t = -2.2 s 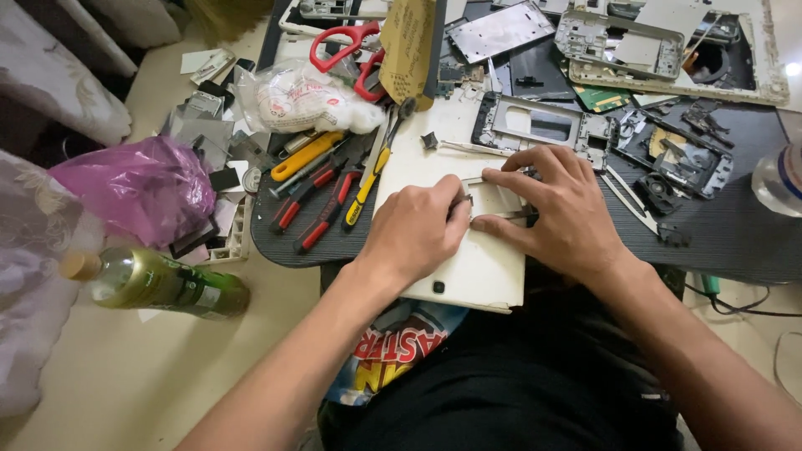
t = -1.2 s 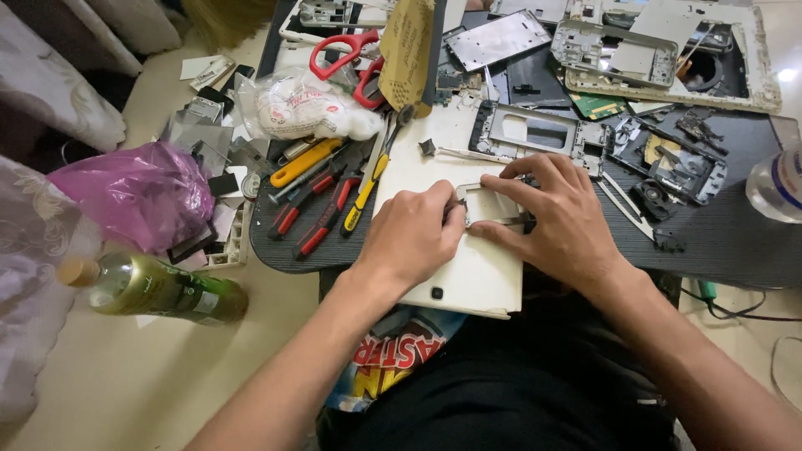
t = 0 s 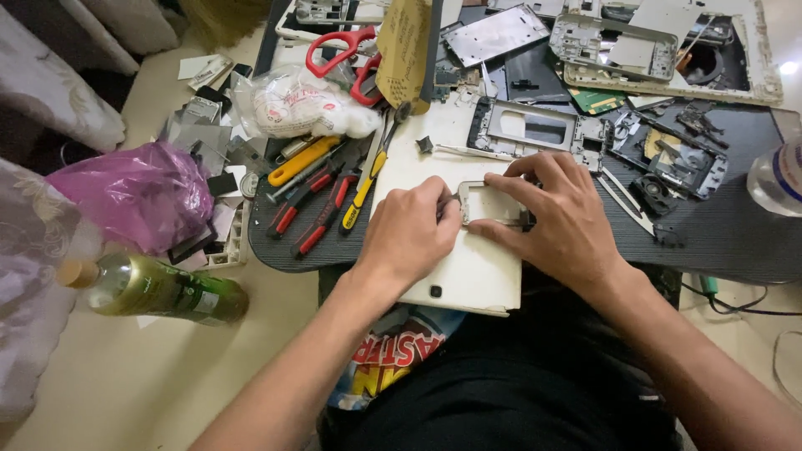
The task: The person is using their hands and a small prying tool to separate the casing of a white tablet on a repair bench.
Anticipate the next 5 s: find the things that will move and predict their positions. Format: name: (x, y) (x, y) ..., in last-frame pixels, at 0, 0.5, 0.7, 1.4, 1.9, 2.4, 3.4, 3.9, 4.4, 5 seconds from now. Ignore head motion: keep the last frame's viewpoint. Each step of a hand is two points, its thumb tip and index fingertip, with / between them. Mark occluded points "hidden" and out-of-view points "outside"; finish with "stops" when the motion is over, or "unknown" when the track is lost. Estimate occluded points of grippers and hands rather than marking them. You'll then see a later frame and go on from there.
right hand: (474, 225)/(487, 178) (474, 219)/(501, 180) stops

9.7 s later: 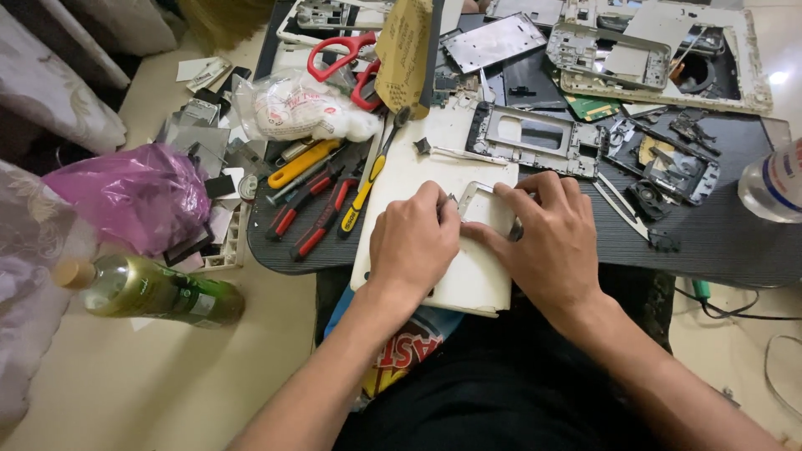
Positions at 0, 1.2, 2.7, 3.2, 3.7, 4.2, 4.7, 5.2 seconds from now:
small metal prying tool: (449, 198) (454, 197) (466, 190) (451, 186) (448, 190) stops
left hand: (445, 204)/(445, 218) (450, 204)/(447, 217) (461, 197)/(464, 206) (448, 191)/(454, 206) (446, 195)/(446, 210) stops
right hand: (468, 223)/(496, 186) (468, 223)/(497, 189) (476, 198)/(478, 203) (473, 229)/(494, 178) (472, 228)/(479, 182) stops

